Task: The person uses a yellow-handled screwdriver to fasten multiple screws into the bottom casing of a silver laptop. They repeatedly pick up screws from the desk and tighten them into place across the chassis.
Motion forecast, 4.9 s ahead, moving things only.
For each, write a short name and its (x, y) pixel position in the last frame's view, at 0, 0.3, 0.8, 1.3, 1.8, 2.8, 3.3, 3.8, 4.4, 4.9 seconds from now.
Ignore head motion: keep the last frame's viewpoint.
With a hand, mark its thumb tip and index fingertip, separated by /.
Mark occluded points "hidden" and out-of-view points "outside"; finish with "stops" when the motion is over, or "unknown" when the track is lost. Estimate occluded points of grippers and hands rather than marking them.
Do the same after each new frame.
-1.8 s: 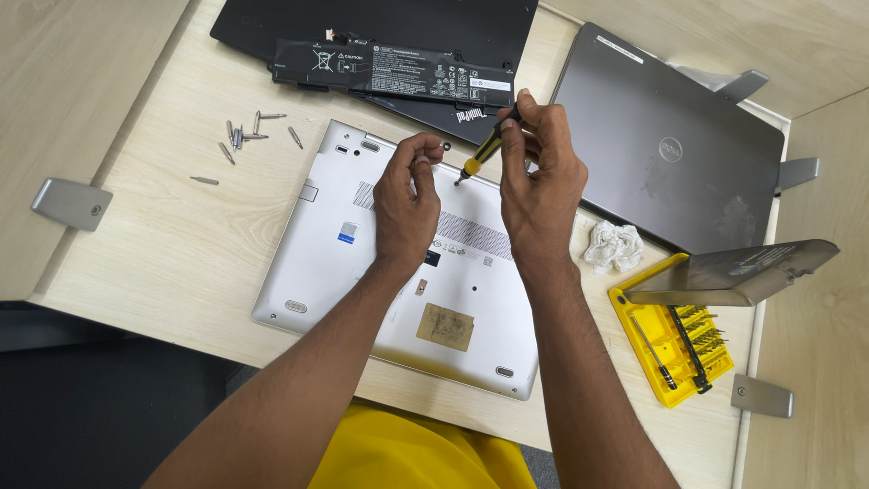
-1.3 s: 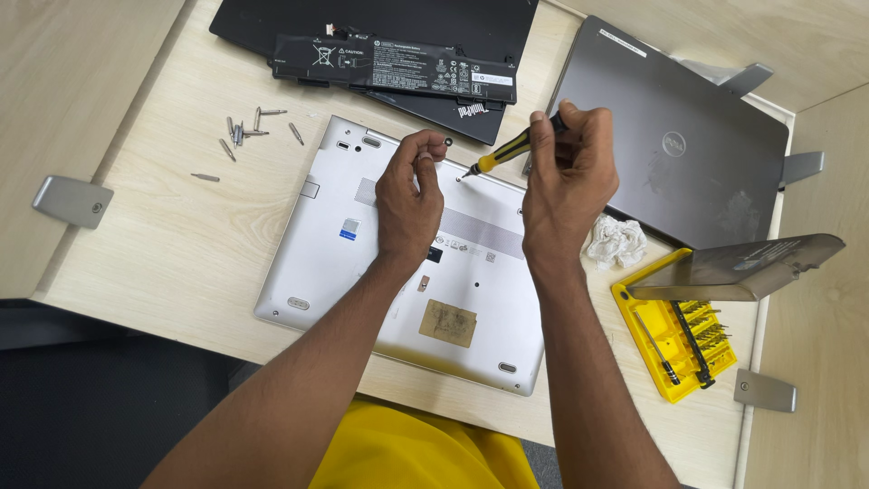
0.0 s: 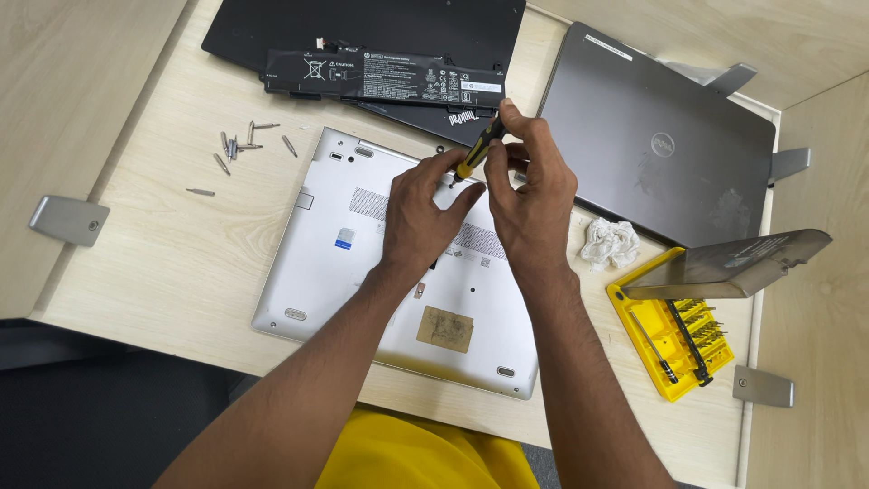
yellow and black screwdriver: (482, 145) (477, 145) (481, 145) (479, 147) (490, 152) (492, 149) (498, 149) (495, 154) (501, 164) (522, 165)
left hand: (473, 191)/(461, 154) (449, 182)/(460, 152) (455, 178)/(467, 150) (460, 181)/(468, 157) (465, 188)/(471, 157) (470, 185)/(471, 152) (461, 183)/(473, 155) (416, 183)/(434, 145) (418, 188)/(436, 153) (416, 188)/(437, 156)
right hand: (489, 145)/(499, 113) (475, 135)/(491, 109) (486, 137)/(501, 117) (478, 134)/(491, 123) (490, 132)/(513, 137) (497, 127)/(521, 135) (506, 131)/(525, 127) (488, 143)/(531, 140) (491, 146)/(550, 147) (531, 152)/(571, 140)

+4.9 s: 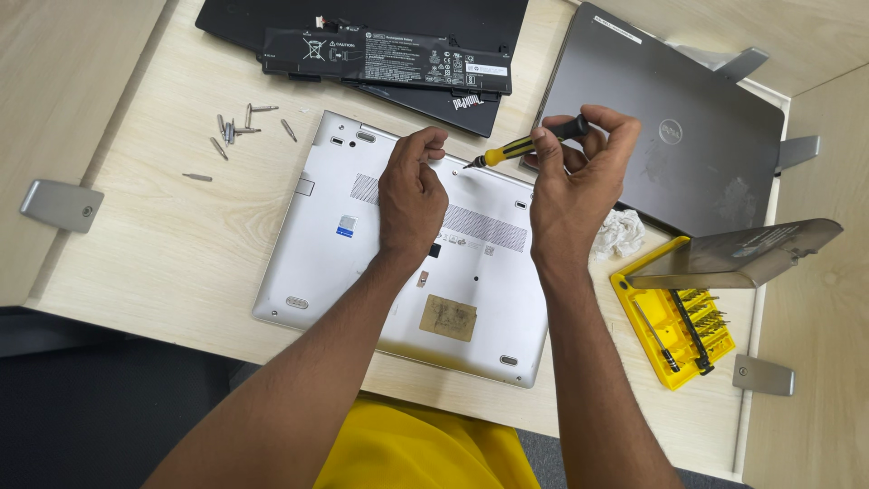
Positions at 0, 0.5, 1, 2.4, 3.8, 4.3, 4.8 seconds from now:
yellow and black screwdriver: (530, 143) (551, 140) (539, 135) (497, 140) (480, 114) (436, 118) (421, 116)
metal screwdriver bit: (467, 166) (487, 173) (470, 158) hidden (301, 152) (262, 176) (266, 178)
left hand: (418, 168)/(440, 135) (454, 178)/(450, 172) (442, 167)/(442, 162) (467, 174)/(461, 153) (281, 170)/(288, 170) (248, 193)/(240, 187) (247, 191)/(241, 189)
right hand: (539, 129)/(581, 116) (559, 127)/(601, 107) (547, 122)/(586, 103) (505, 127)/(521, 115) (486, 117)/(499, 92) (441, 120)/(456, 99) (426, 119)/(439, 97)

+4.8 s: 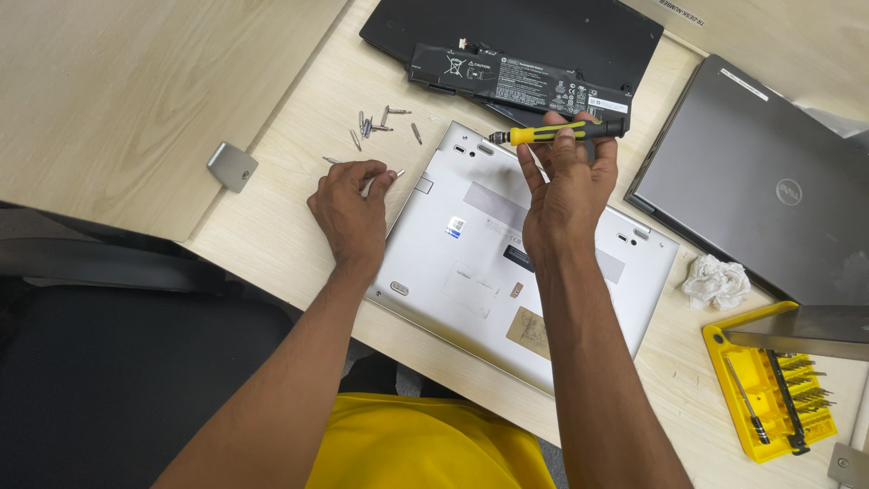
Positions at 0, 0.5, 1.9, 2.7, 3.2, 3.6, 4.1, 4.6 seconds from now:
yellow and black screwdriver: (557, 132) (570, 132) (581, 146) (599, 144) (563, 125) (569, 130) (598, 137) (611, 149)
metal screwdriver bit: hidden hidden hidden (355, 138) (397, 119) (489, 139) (512, 142) (537, 155)
left hand: (390, 179)/(385, 177) (350, 146)/(334, 151) (329, 162)/(337, 146) (352, 148)/(348, 147) (391, 125)/(398, 121) (484, 140)/(490, 139) (506, 144)/(511, 142) (535, 156)/(539, 151)
right hand: (562, 134)/(576, 117) (575, 133)/(593, 119) (587, 145)/(603, 131) (605, 143)/(618, 132) (570, 124)/(583, 111) (576, 129)/(589, 115) (608, 136)/(620, 122) (617, 148)/(630, 133)

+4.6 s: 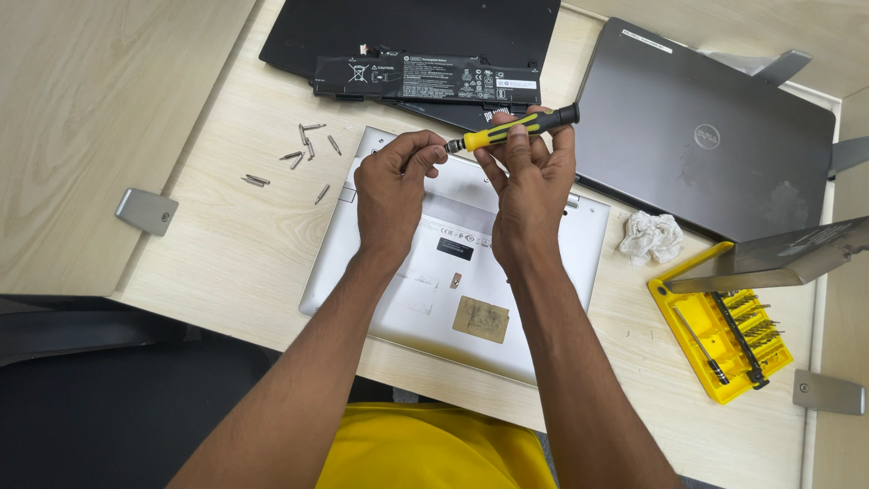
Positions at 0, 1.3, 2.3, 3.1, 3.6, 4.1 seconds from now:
yellow and black screwdriver: (513, 130) (545, 140) (516, 134) (512, 136) (519, 135) (525, 141)
metal screwdriver bit: (443, 148) (498, 172) hidden hidden (484, 173) (483, 178)
left hand: (441, 149)/(445, 143) (463, 184)/(466, 172) (501, 176)/(492, 145) (497, 169)/(502, 146) (449, 150)/(460, 128) (451, 158)/(467, 147)
right hand: (517, 129)/(529, 110) (543, 141)/(553, 122) (495, 138)/(525, 130) (515, 139)/(543, 100) (524, 117)/(545, 114) (528, 118)/(554, 121)

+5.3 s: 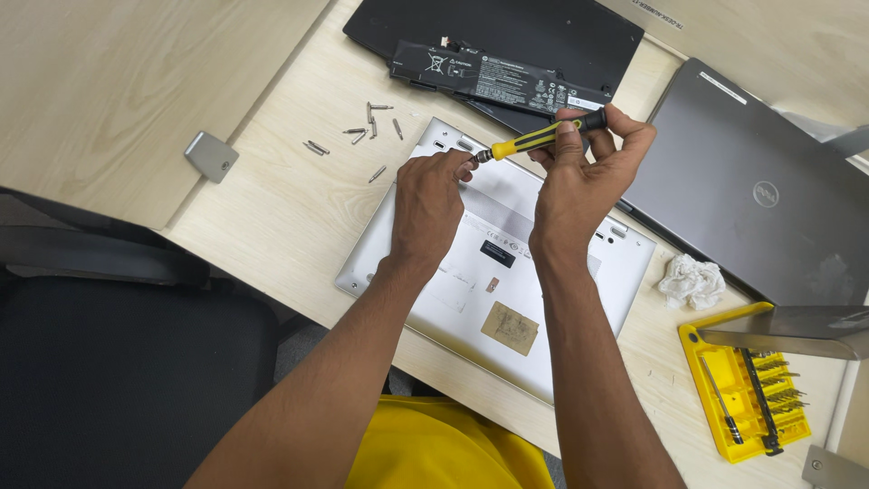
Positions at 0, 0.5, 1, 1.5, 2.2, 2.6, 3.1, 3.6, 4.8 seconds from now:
yellow and black screwdriver: (540, 137) (547, 133) (542, 136) (546, 131) (555, 125) (578, 135) (612, 160) (613, 166) (600, 157)
metal screwdriver bit: (470, 160) (387, 165) stops
metal screwdriver bit: (382, 107) (382, 107) (382, 107) (382, 107) (393, 101) (442, 116) (525, 138) (544, 147) (548, 182)
left hand: (463, 167)/(468, 167) (382, 173)/(379, 161) (376, 175)/(372, 160) (373, 139)/(371, 124) (389, 97)/(395, 100) (442, 108)/(446, 111) (517, 136)/(518, 134) (544, 145)/(546, 144) (513, 166)/(519, 162)
right hand: (569, 121)/(602, 112) (575, 114)/(614, 109) (570, 115)/(603, 115) (574, 112)/(607, 112) (584, 109)/(615, 108) (609, 119)/(640, 121) (646, 160)/(672, 167) (648, 170)/(669, 181) (615, 141)/(644, 134)

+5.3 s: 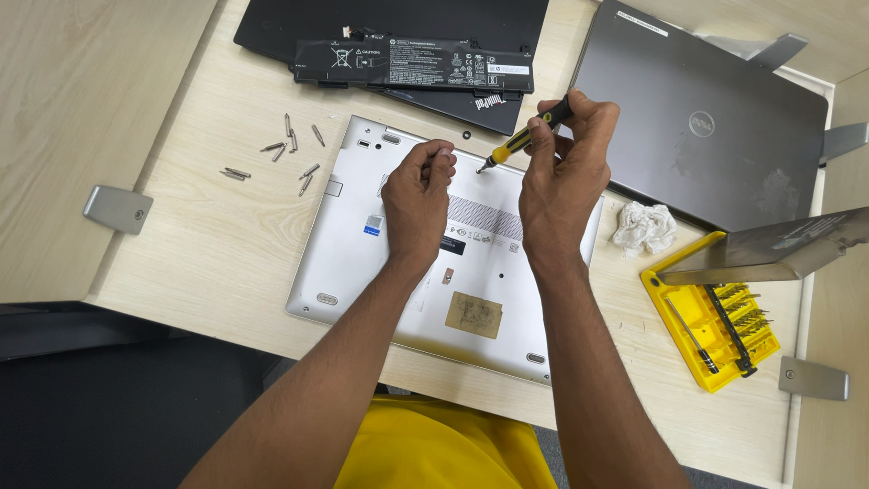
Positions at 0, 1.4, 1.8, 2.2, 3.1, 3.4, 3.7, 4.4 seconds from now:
left hand: (445, 158)/(451, 152) (440, 182)/(471, 136) (436, 180)/(466, 132) (440, 178)/(469, 137) (440, 177)/(470, 140) (444, 167)/(473, 140) (446, 167)/(473, 140) (455, 169)/(485, 138)
right hand: (537, 119)/(564, 106) (511, 107)/(534, 120) (522, 109)/(537, 112) (513, 111)/(542, 119) (535, 112)/(543, 117) (526, 108)/(539, 116) (524, 107)/(552, 124) (513, 113)/(535, 126)

